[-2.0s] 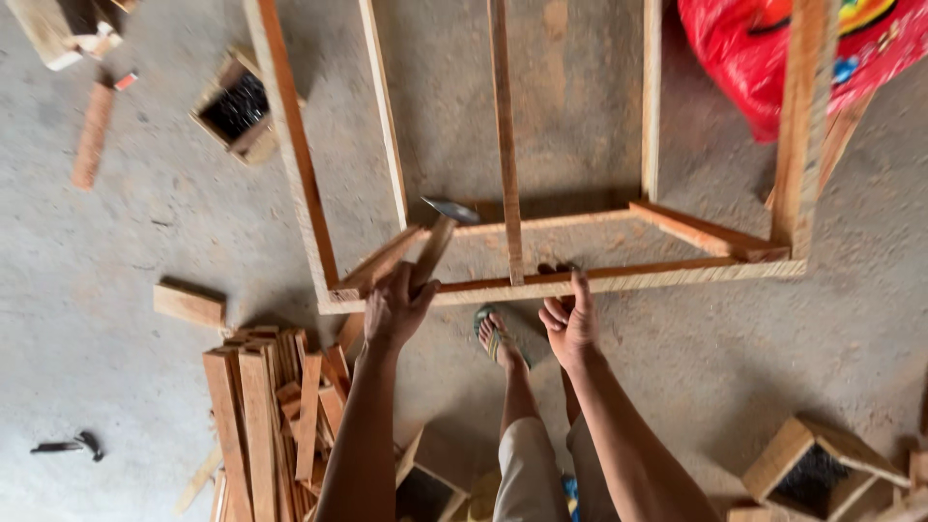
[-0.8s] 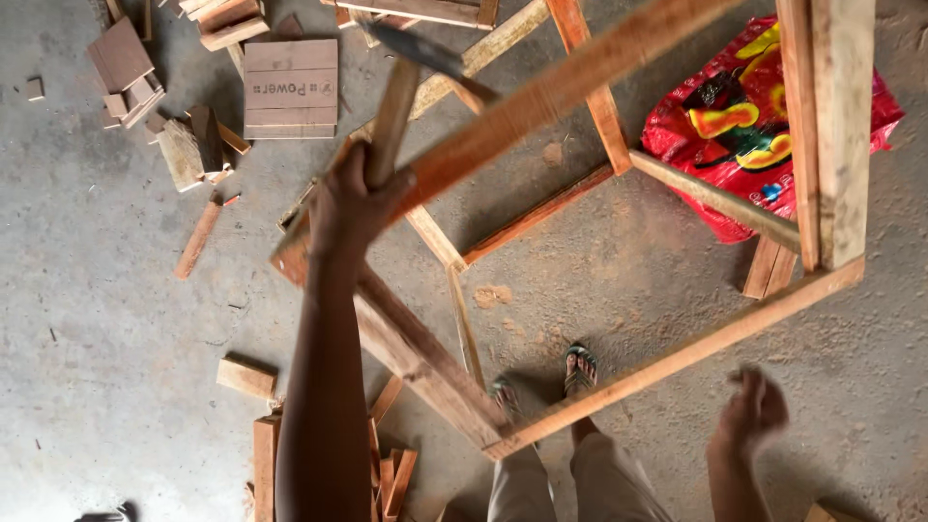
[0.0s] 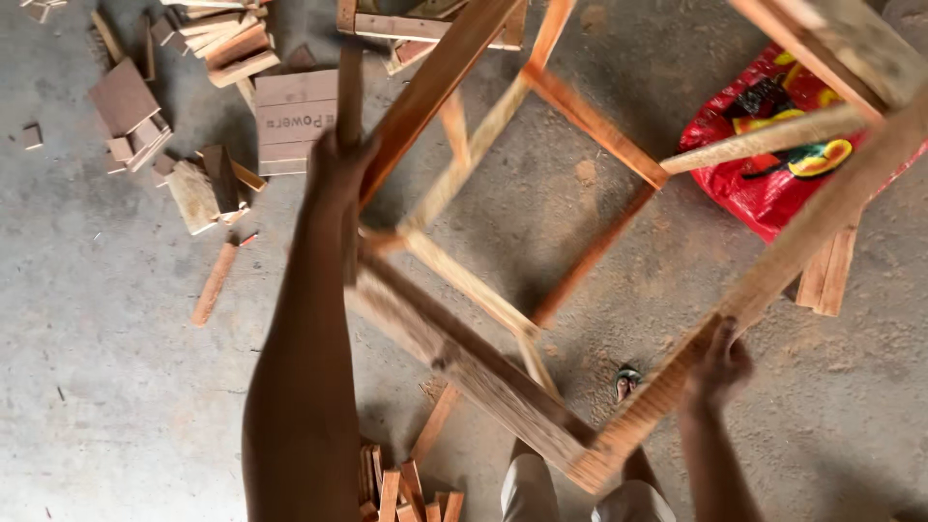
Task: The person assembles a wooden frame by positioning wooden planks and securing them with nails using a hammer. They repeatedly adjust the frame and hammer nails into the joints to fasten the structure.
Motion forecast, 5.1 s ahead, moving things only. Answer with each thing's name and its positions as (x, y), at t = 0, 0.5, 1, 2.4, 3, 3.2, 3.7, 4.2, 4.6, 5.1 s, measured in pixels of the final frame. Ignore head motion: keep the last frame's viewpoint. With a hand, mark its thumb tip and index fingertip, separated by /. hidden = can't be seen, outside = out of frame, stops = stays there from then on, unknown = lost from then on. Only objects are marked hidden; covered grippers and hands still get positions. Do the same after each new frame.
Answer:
large wooden box frame: (573, 232) (538, 264) (587, 206) (627, 314) (601, 319) (599, 323) (592, 324) (585, 314) (577, 289) (589, 292)
hammer with wooden handle: (349, 123) (327, 312) (465, 329) (544, 402) (510, 375) (506, 356) (518, 373) (520, 377) (519, 361) (516, 366)
left hand: (383, 133)/(364, 139) (351, 287)/(339, 298) (469, 305)/(470, 305) (540, 398)/(541, 380) (512, 361)/(509, 347) (514, 353)/(514, 339) (523, 364)/(525, 349) (522, 376)/(519, 359) (539, 354)/(528, 342) (528, 354)/(521, 339)
right hand: (728, 318)/(706, 337) (721, 222)/(741, 250) (673, 95)/(696, 113) (572, 322)/(595, 301) (553, 320)/(579, 298) (551, 321)/(573, 293) (548, 317)/(564, 283) (553, 319)/(591, 304) (569, 324)/(607, 314) (558, 319)/(590, 305)

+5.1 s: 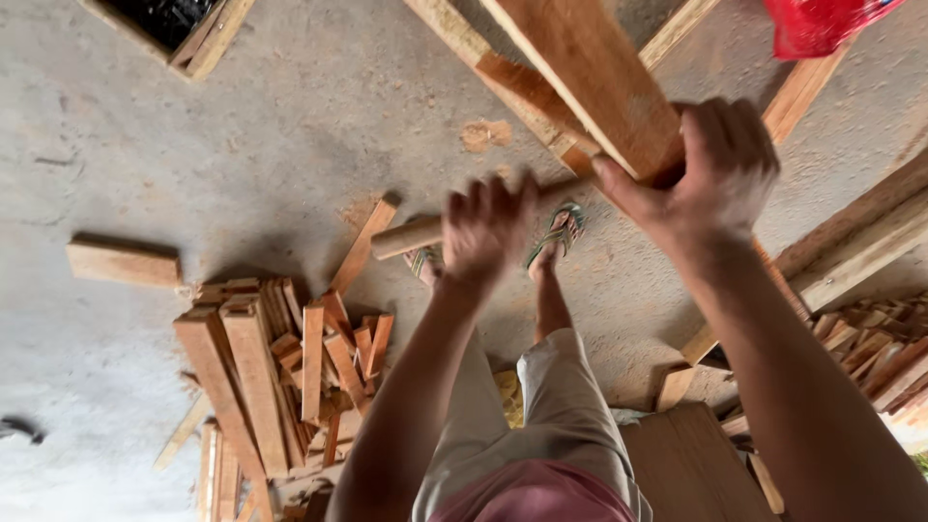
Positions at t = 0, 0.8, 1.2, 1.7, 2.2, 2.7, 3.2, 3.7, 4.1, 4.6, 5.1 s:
large wooden box frame: (674, 116) (667, 152) (680, 143) (678, 155) (673, 157) (653, 144) (660, 118) (641, 76) (687, 31) (705, 5) (817, 92)
hammer with wooden handle: (508, 207) (482, 214) (495, 211) (530, 181) (522, 203) (380, 192) (292, 199) (371, 50) outside outside outside
left hand: (525, 192)/(519, 171) (479, 215)/(466, 201) (493, 219)/(483, 203) (553, 211)/(554, 210) (548, 220)/(554, 229) (429, 206)/(425, 212) (332, 219)/(320, 222) (363, 125)/(388, 63) (475, 41)/outside outside (621, 80)/outside
right hand: (615, 157)/(668, 137) (599, 146)/(655, 128) (606, 145)/(659, 125) (615, 145)/(664, 107) (612, 146)/(660, 95) (589, 130)/(637, 112) (630, 127)/(659, 102) (616, 305)/(598, 271) (680, 241)/(633, 239) (677, 228)/(652, 233) outside/(889, 239)

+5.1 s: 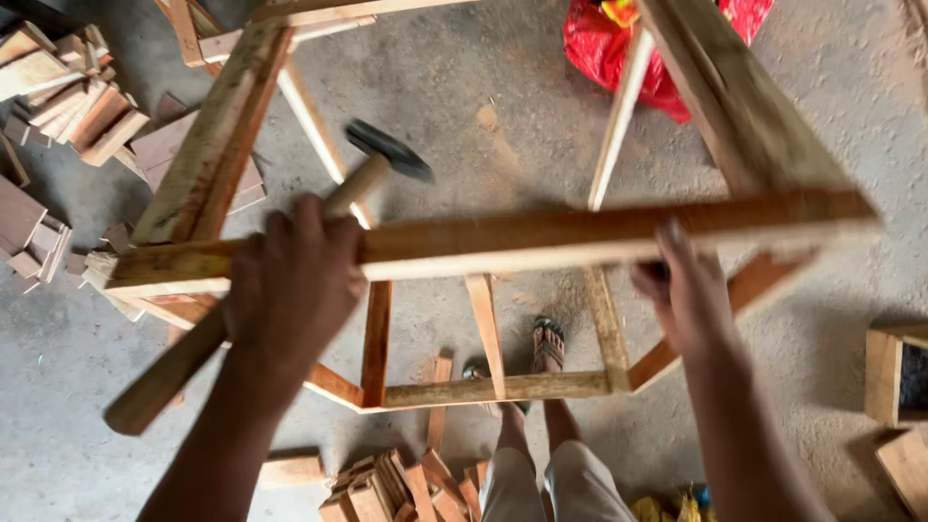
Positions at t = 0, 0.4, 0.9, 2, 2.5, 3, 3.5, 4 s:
large wooden box frame: (486, 210) (472, 182) (452, 154) (442, 132) (463, 176) (477, 207) (486, 228) (494, 249)
hammer with wooden handle: (319, 220) (265, 74) outside (242, 248) (252, 277) (267, 266) (269, 275) (271, 284)
left hand: (349, 266)/(332, 236) (325, 105)/(299, 70) (306, 27)/outside (242, 230)/(246, 225) (266, 260)/(260, 268) (283, 235)/(238, 250) unknown
right hand: (663, 219)/(647, 244) (722, 232)/(729, 226) (662, 234)/(675, 249) (669, 136)/(678, 161) (687, 159)/(697, 191) (649, 118)/(671, 137) unknown

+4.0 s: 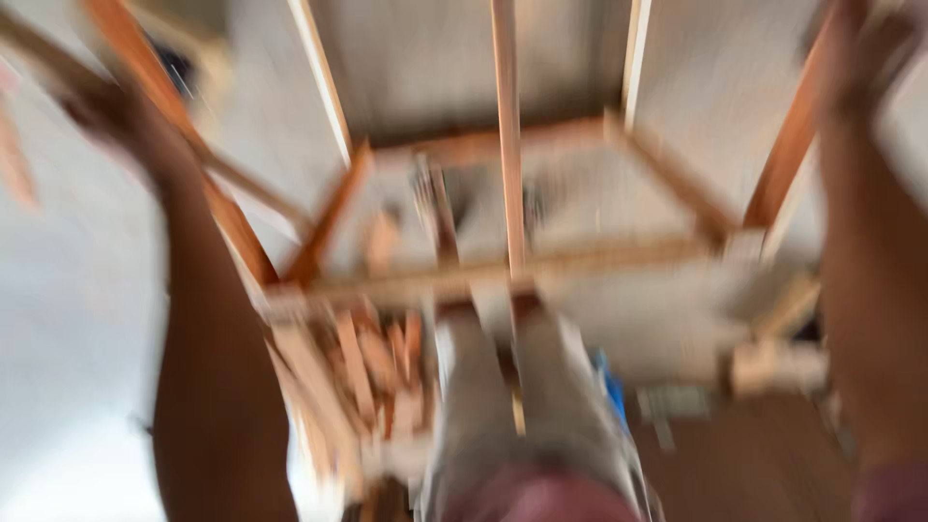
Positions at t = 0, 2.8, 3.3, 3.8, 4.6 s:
large wooden box frame: (500, 138) outside outside outside outside
hammer with wooden handle: (116, 109) (136, 44) (134, 50) (132, 63) (307, 36)
left hand: (105, 36)/(58, 29) (189, 51)/(159, 55) (180, 55)/(161, 65) (174, 57)/(155, 69) outside

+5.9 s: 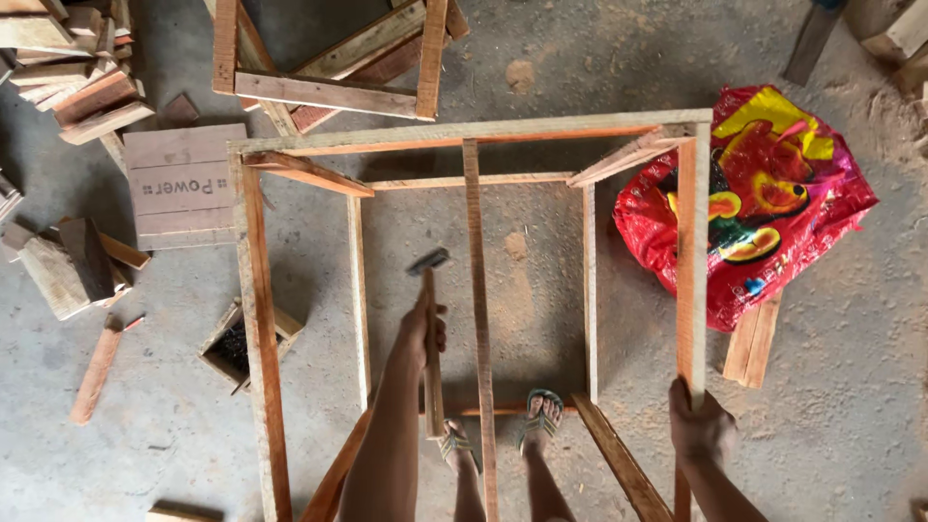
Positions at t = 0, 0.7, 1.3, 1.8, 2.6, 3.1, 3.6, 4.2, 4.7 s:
large wooden box frame: (478, 319) (484, 315) (478, 313) (477, 312) (483, 317) (466, 328) (468, 365) (459, 464) (415, 339)
hammer with wooden handle: (431, 322) (441, 308) (439, 216) (431, 198) (224, 335) (238, 306) (231, 300) (147, 453) (199, 453)
left hand: (428, 286)/(447, 310) (444, 291)/(456, 306) (444, 222)/(428, 208) (432, 212)/(419, 205) (224, 317)/(227, 315) (256, 285)/(244, 275) (249, 280)/(238, 272) (131, 428)/(169, 401) (171, 447)/(188, 427)
right hand: (676, 381)/(684, 404) (687, 386)/(695, 412) (679, 385)/(687, 411) (678, 386)/(686, 412) (685, 382)/(691, 416) (690, 379)/(694, 403) (681, 264)/(697, 288) (760, 358)/(755, 369) (707, 292)/(729, 277)

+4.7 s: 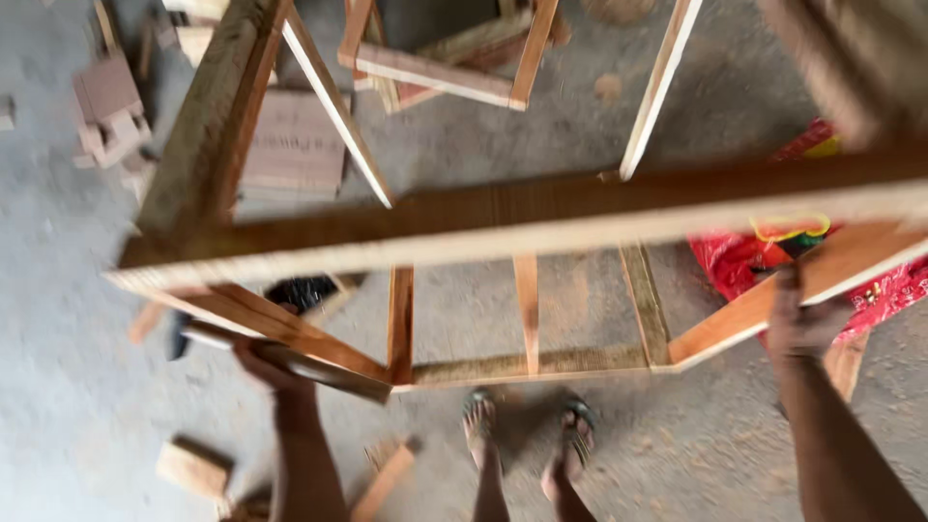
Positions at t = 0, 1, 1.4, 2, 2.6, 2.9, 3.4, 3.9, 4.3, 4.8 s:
large wooden box frame: (522, 210) (527, 424) stops
hammer with wooden handle: (258, 352) outside outside outside outside outside outside outside outside outside
small metal nail: hidden hidden hidden outside outside (582, 504) (580, 483) (572, 478) (565, 473) (561, 476)
left hand: (238, 336)/(255, 326) outside outside outside outside outside outside outside outside outside
right hand: (805, 270)/(830, 259) outside outside outside outside (584, 503)/(589, 498) (579, 480)/(589, 476) (567, 476)/(576, 475) (560, 471)/(570, 473) (559, 474)/(570, 479)

